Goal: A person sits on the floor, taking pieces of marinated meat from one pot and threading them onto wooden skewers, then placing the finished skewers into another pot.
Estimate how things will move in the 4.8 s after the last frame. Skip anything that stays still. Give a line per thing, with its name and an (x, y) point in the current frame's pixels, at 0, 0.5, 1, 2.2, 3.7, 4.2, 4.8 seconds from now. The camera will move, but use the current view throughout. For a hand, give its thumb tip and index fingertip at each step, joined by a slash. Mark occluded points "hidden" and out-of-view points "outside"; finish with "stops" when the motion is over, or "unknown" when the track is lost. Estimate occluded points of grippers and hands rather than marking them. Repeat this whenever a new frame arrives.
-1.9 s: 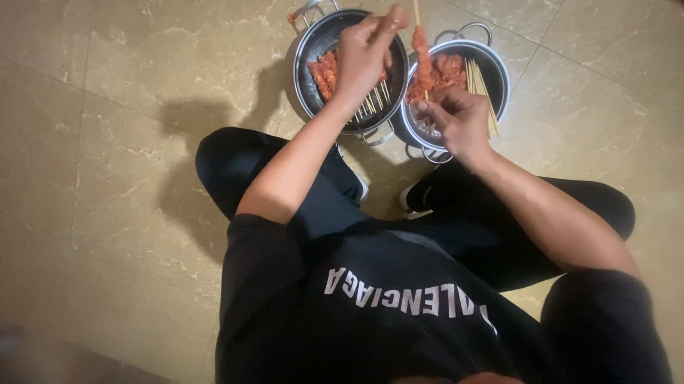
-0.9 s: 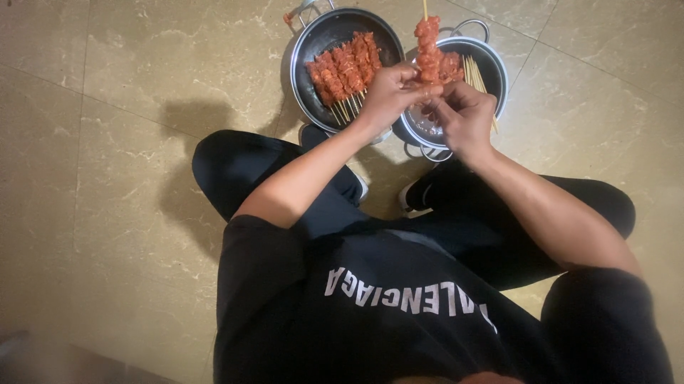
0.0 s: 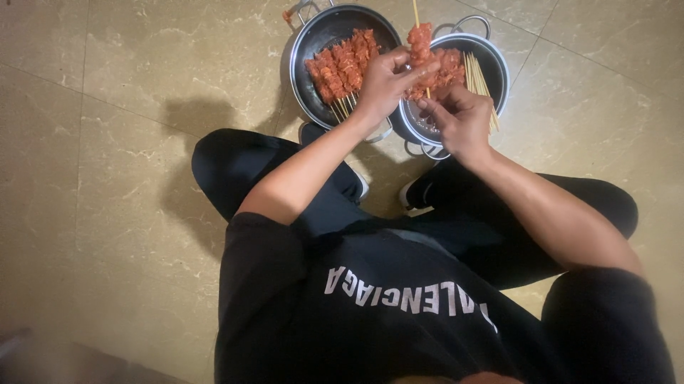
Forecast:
wooden skewer with meat: (421, 50) (420, 52) (444, 49) (522, 30) (516, 3) outside outside
marinated meat piece: hidden hidden hidden hidden (418, 30) (411, 14) outside
left hand: (436, 65)/(432, 72) (431, 56)/(412, 80) (438, 28)/(446, 46) (426, 92)/(427, 92) (434, 37)/(426, 33) outside outside
right hand: (419, 99)/(429, 109) (419, 103)/(428, 113) (435, 99)/(442, 107) (509, 65)/(511, 73) (518, 53)/(514, 67) (533, 48)/(521, 60) (562, 37)/(543, 44)

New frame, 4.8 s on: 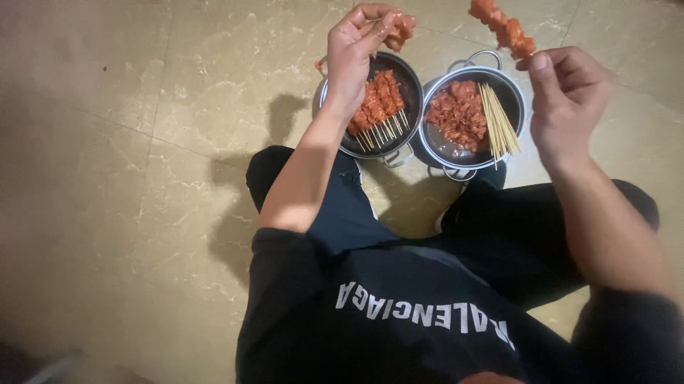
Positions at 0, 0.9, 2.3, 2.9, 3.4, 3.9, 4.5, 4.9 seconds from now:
wooden skewer with meat: (499, 23) (449, 56) (448, 53) (463, 52) (468, 53) (459, 58) (443, 55) (447, 56)
marinated meat piece: (400, 31) (382, 25) (391, 29) (403, 32) (401, 32) (397, 33) (392, 27) (397, 32)
left hand: (393, 18)/(396, 18) (371, 18)/(376, 11) (378, 27)/(388, 21) (389, 29)/(406, 29) (395, 27)/(403, 34) (398, 26)/(404, 37) (392, 17)/(398, 18) (400, 24)/(404, 27)
right hand: (536, 57)/(524, 65) (487, 71)/(486, 85) (484, 71)/(482, 83) (505, 64)/(502, 80) (512, 61)/(508, 76) (501, 72)/(502, 81) (482, 83)/(481, 90) (483, 83)/(486, 89)

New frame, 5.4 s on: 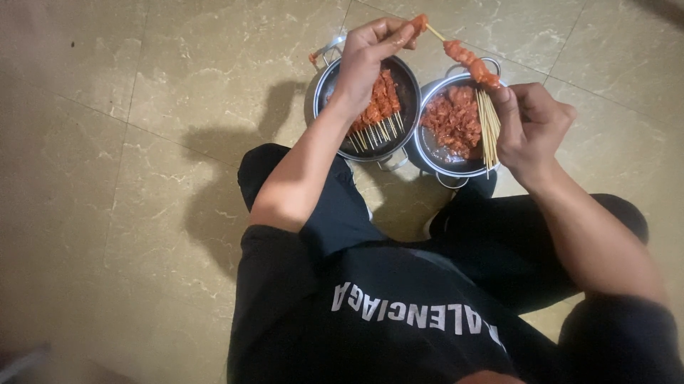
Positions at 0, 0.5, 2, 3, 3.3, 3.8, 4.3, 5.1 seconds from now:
wooden skewer with meat: (466, 59) (467, 70) (458, 69) (464, 74) (470, 61) (465, 74) (467, 78) (450, 76)
marinated meat piece: (416, 27) (406, 42) (407, 35) (427, 66) (436, 52) (427, 65) (416, 61) (419, 54)
left hand: (409, 31)/(414, 33) (408, 30)/(410, 42) (405, 38)/(411, 38) (404, 36)/(414, 31) (408, 42)/(429, 50) (419, 61)/(421, 65) (403, 57)/(404, 60) (410, 46)/(406, 52)
right hand: (499, 87)/(499, 101) (509, 82)/(506, 97) (494, 88)/(490, 105) (511, 87)/(507, 96) (524, 77)/(515, 98) (514, 86)/(509, 103) (525, 90)/(520, 100) (491, 105)/(492, 114)

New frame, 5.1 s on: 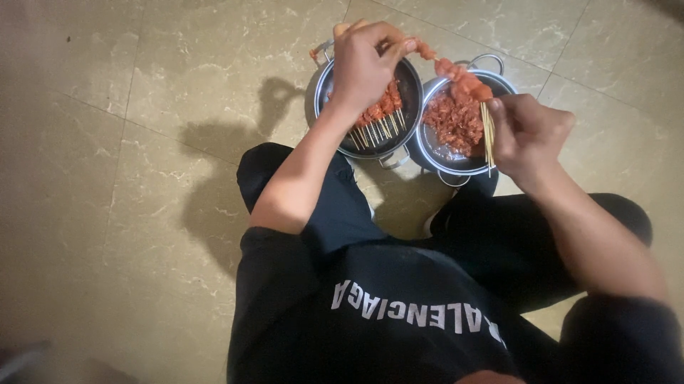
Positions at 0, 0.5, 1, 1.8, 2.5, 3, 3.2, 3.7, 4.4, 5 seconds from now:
wooden skewer with meat: (453, 71) (463, 64) (461, 56) (464, 51) (453, 63) (455, 62) (454, 63) (451, 66) (447, 56) (452, 62)
marinated meat piece: (422, 49) (425, 45) (420, 34) (428, 23) (413, 36) (417, 36) (418, 36) (419, 37) (413, 31) (417, 33)
left hand: (413, 40)/(408, 46) (410, 36)/(410, 23) (399, 24)/(409, 23) (412, 31)/(420, 29) (393, 26)/(404, 27) (397, 31)/(398, 19) (399, 32)/(402, 18) (403, 30)/(412, 28) (397, 22)/(412, 16) (395, 31)/(404, 26)
right hand: (494, 101)/(494, 110) (515, 84)/(511, 98) (507, 82)/(501, 100) (504, 84)/(501, 100) (495, 91)/(492, 100) (497, 89)/(491, 101) (495, 90)/(489, 100) (481, 97)/(481, 102) (477, 90)/(475, 98) (489, 89)/(489, 105)

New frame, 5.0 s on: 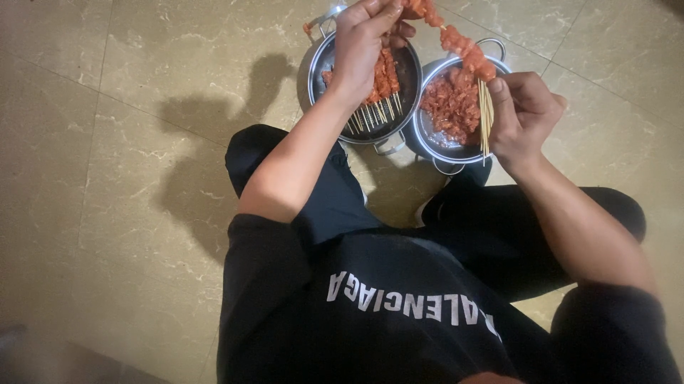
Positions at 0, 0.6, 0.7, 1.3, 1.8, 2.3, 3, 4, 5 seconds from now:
wooden skewer with meat: (457, 45) (451, 50) (449, 51) (442, 56) (442, 44) (432, 52) (430, 49) (457, 36) (543, 40)
marinated meat piece: (422, 10) (420, 19) (419, 20) (430, 32) (435, 23) (429, 30) (428, 27) (456, 18) hidden
left hand: (399, 6)/(409, 1) (404, 15)/outside (404, 15)/outside (416, 25)/(426, 24) (390, 6)/outside (432, 23)/(432, 41) (427, 14)/(433, 22) (385, 35)/(394, 31) (424, 107)/(418, 106)
right hand: (495, 76)/(493, 93) (486, 79)/(486, 95) (483, 85)/(482, 96) (475, 94)/(467, 100) (453, 89)/(448, 97) (437, 100)/(431, 113) (432, 98)/(425, 108) (453, 85)/(445, 88) (541, 78)/(529, 87)

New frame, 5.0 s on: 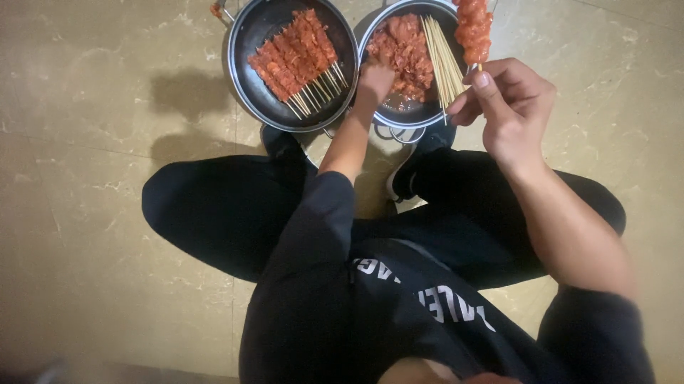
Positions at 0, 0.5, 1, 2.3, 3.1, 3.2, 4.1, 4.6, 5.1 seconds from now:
wooden skewer with meat: (473, 21) (473, 20) (486, 48) (484, 11) (467, 29) (462, 31) (436, 42) (413, 77) (403, 78)
marinated meat piece: hidden hidden hidden outside (459, 2) (454, 3) (418, 20) (390, 62) (380, 67)
marinated meat piece: hidden hidden hidden hidden hidden hidden (293, 43) (306, 36) (320, 46)
left hand: (380, 74)/(373, 75) (393, 71)/(391, 73) (395, 62)/(404, 40) (400, 71)/(411, 53) (346, 85)/(346, 82) (351, 89)/(352, 85) (288, 42)/(302, 29) (296, 38)/(305, 20) (319, 48)/(324, 38)
right hand: (478, 73)/(467, 82) (479, 70)/(470, 80) (488, 91)/(476, 102) (492, 73)/(479, 91) (480, 87)/(473, 102) (477, 88)/(470, 102) (472, 96)/(467, 113) (457, 114)/(459, 119) (446, 108)/(452, 121)

